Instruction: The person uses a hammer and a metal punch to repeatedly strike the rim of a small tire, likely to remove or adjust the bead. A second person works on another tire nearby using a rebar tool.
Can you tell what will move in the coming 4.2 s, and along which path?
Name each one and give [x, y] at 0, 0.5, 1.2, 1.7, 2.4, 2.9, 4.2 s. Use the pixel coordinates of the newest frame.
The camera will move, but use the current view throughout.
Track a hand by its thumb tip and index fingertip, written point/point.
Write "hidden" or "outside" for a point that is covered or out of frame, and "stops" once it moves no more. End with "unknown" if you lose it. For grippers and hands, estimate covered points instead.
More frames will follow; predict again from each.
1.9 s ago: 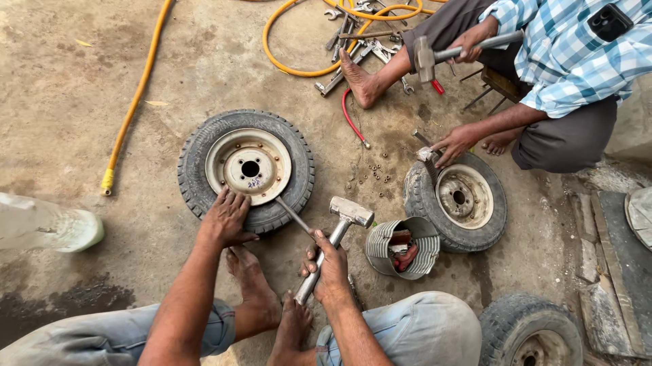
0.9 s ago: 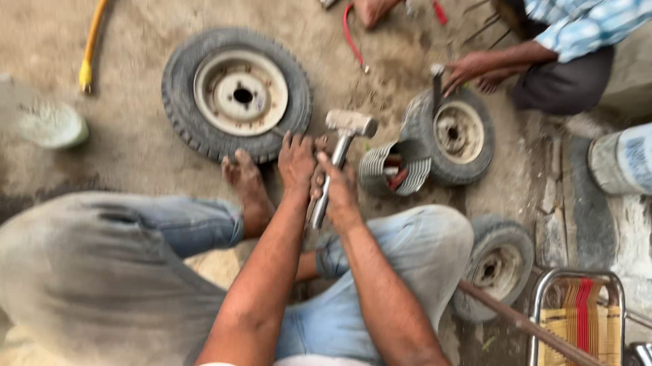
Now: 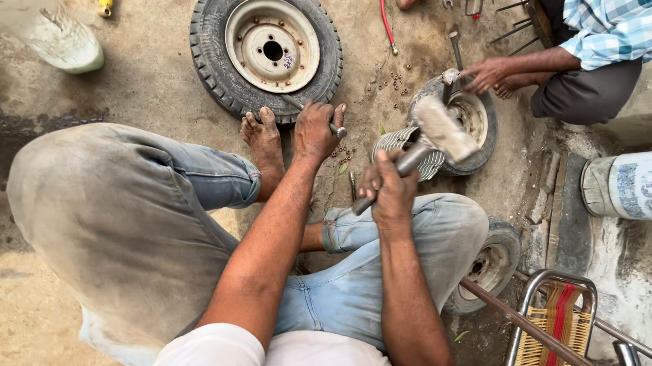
steel-handled sledge hammer: [423, 149] [354, 153] [341, 141] [334, 133] [362, 130] [359, 133] [338, 146]
metal punch rod: [314, 115] [301, 116] [288, 113] [294, 115] [327, 114] [313, 124] [300, 113]
left hand: [338, 110]/[326, 126] [326, 109]/[318, 117] [305, 100]/[297, 108] [258, 129]/[254, 77] [300, 124]/[281, 87] [336, 131]/[325, 128] [322, 120]/[316, 117]
right hand: [381, 155]/[386, 172] [324, 168]/[331, 178] [309, 152]/[312, 160] [308, 144]/[304, 143] [338, 132]/[336, 138] [337, 135]/[337, 138] [313, 161]/[319, 175]

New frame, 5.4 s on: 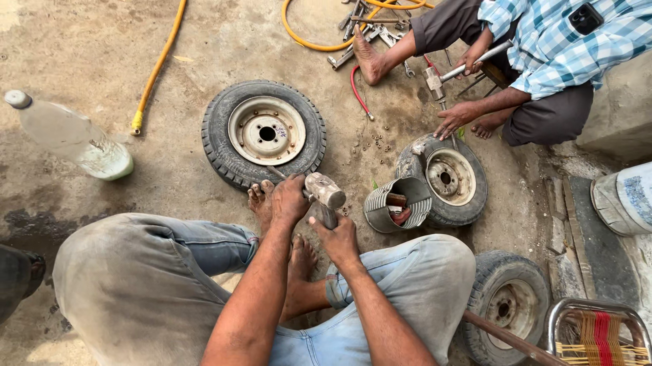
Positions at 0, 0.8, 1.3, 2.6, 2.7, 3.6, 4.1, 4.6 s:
steel-handled sledge hammer: [326, 201] [329, 237] [362, 244] [339, 208] [344, 209] [336, 212] [326, 218] [299, 218]
metal punch rod: [290, 183] [294, 188] [274, 187] [280, 188] [278, 184] [273, 188] [287, 194] [275, 196]
left hand: [312, 187]/[305, 184] [317, 197]/[307, 195] [287, 176]/[284, 183] [295, 201]/[294, 193] [304, 199]/[296, 196] [289, 201]/[289, 200] [298, 202]/[294, 186] [250, 206]/[249, 163]
right hand: [312, 220]/[320, 228] [304, 238]/[308, 237] [331, 235]/[336, 230] [317, 211]/[324, 198] [321, 205]/[327, 199] [314, 206]/[323, 197] [311, 203]/[319, 205] [286, 220]/[291, 212]

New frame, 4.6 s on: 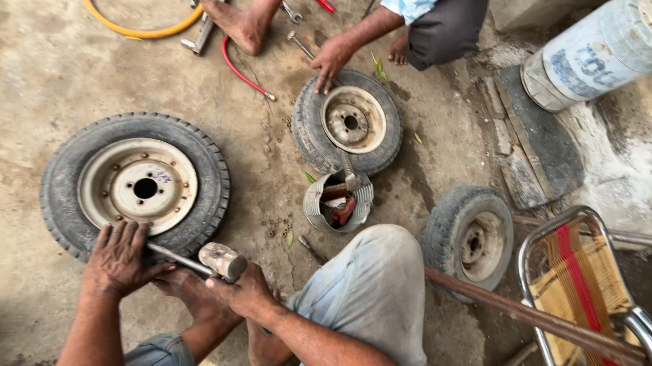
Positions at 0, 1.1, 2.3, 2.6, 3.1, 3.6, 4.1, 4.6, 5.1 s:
steel-handled sledge hammer: [226, 268] [266, 251] [303, 271] outside [289, 250] [305, 255] outside [299, 242] [264, 255]
metal punch rod: [183, 260] [231, 232] [220, 240] [221, 237] [236, 233] [212, 243] [217, 236] [215, 237] [210, 239]
small tire on cream rim with purple writing: [137, 189] [167, 180] stops
left hand: [170, 269]/[141, 221] [250, 234]/[247, 225] [226, 222]/[226, 232] [230, 223]/[228, 232] [256, 248]/[257, 240] [242, 232]/[234, 243] [233, 218]/[226, 232] [241, 225]/[233, 236] [227, 219]/[223, 230]
right hand: [210, 283]/[215, 265] [240, 270]/[249, 254] [277, 284]/[281, 258] [302, 328]/[301, 320] [267, 267]/[280, 277] [273, 270]/[286, 274] outside [271, 253]/[279, 232] [257, 269]/[265, 263]

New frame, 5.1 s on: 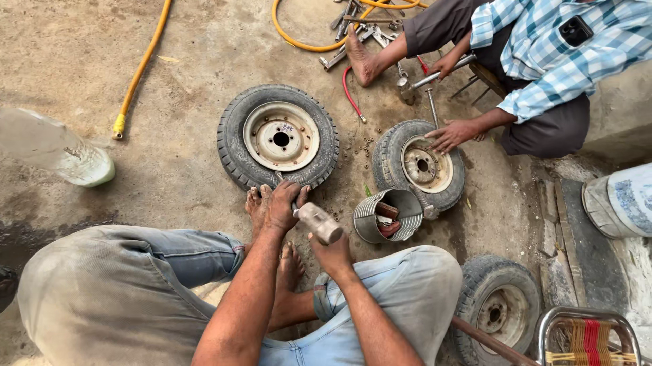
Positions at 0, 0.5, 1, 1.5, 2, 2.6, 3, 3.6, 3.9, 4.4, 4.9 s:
steel-handled sledge hammer: [322, 228] [334, 220] [332, 212] [329, 214] [395, 227] [338, 238] [309, 224] [356, 226] [371, 271] [385, 293] [340, 224]
metal punch rod: [288, 196] [296, 201] [296, 195] [296, 187] [287, 195] [289, 189] [289, 184] [283, 193] [272, 187] [271, 190] [278, 197]
small tire on cream rim with purple writing: [278, 140] [277, 141] [274, 142] [245, 141] stops
left hand: [308, 187]/[300, 195] [275, 186]/[277, 160] [275, 206]/[261, 164] [314, 208]/[308, 196] [309, 192]/[299, 200] [312, 184]/[304, 194] [313, 191]/[309, 193] [317, 201]/[304, 207] [290, 179]/[282, 187] [290, 182]/[282, 189] [300, 214]/[299, 216]
right hand: [312, 236]/[319, 235] [313, 217]/[308, 212] [311, 215]/[316, 219] [309, 219]/[314, 221] [360, 227]/[362, 230] [315, 239]/[324, 238] [302, 232]/[309, 240] [333, 224]/[336, 241] [325, 233]/[327, 240] [334, 259]/[339, 260] [318, 224]/[323, 236]

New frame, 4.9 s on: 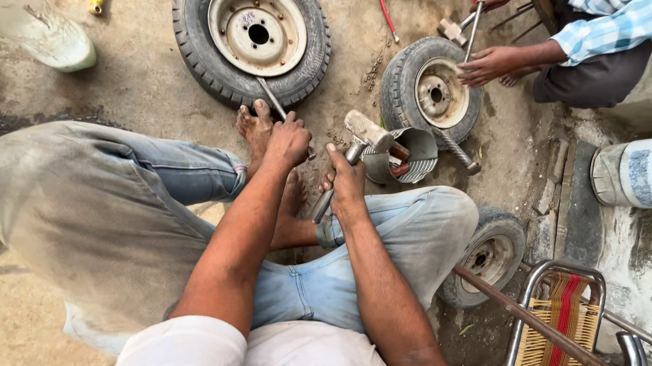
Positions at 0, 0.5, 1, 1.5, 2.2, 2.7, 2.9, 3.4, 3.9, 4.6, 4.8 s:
steel-handled sledge hammer: [354, 153] [414, 186] [414, 196] [404, 177] [393, 146] [350, 134] [402, 133] [406, 144] [329, 137] [345, 129] [349, 126]
metal punch rod: [284, 115] [304, 94] [299, 98] [288, 98] [332, 94] [323, 75] [320, 89] [303, 96] [292, 107] [310, 100] [321, 101]
left hand: [307, 138]/[305, 139] [329, 91]/[316, 101] [331, 98]/[317, 112] [319, 97]/[306, 108] [359, 110]/[348, 112] [350, 78]/[336, 87] [346, 93]/[334, 99] [333, 99]/[317, 106] [303, 119]/[298, 112] [284, 109]/[258, 59] [299, 101]/[281, 68]
right hand: [330, 149]/[334, 163] [374, 153]/[375, 167] [365, 153]/[366, 166] [358, 149]/[360, 166] [362, 135]/[369, 153] [330, 138]/[337, 145] [365, 131]/[370, 142] [370, 133]/[372, 145] [312, 140]/[319, 139] [323, 124]/[330, 129] [327, 121]/[334, 125]

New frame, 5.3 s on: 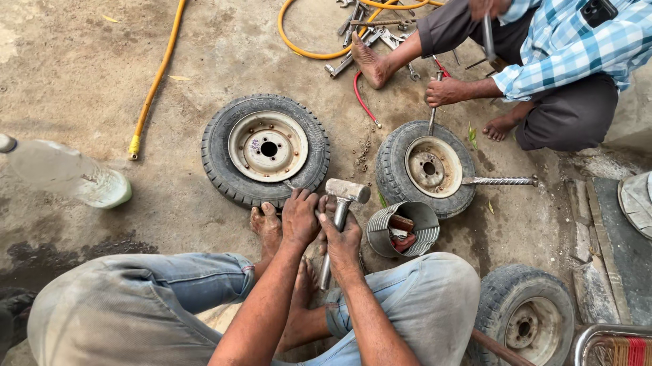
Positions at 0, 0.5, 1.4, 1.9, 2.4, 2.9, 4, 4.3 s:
steel-handled sledge hammer: [340, 213] [329, 230] [321, 229] [328, 231] [408, 231] [385, 222] [390, 236] [349, 228]
metal punch rod: [303, 196] [303, 194] [288, 195] [286, 202] [332, 183] [319, 186] [303, 191] [302, 192]
left hand: [320, 198]/[314, 202] [318, 187]/[311, 195] [313, 198]/[305, 202] [307, 201]/[300, 205] [360, 189]/[343, 196] [345, 179]/[329, 190] [330, 186]/[317, 196] [327, 187]/[317, 195]
right hand: [322, 217]/[326, 210] [309, 236]/[318, 238] [307, 237]/[317, 242] [308, 237]/[314, 244] [375, 223]/[376, 236] [359, 218]/[360, 229] [352, 227]/[357, 241] [328, 229]/[336, 240]

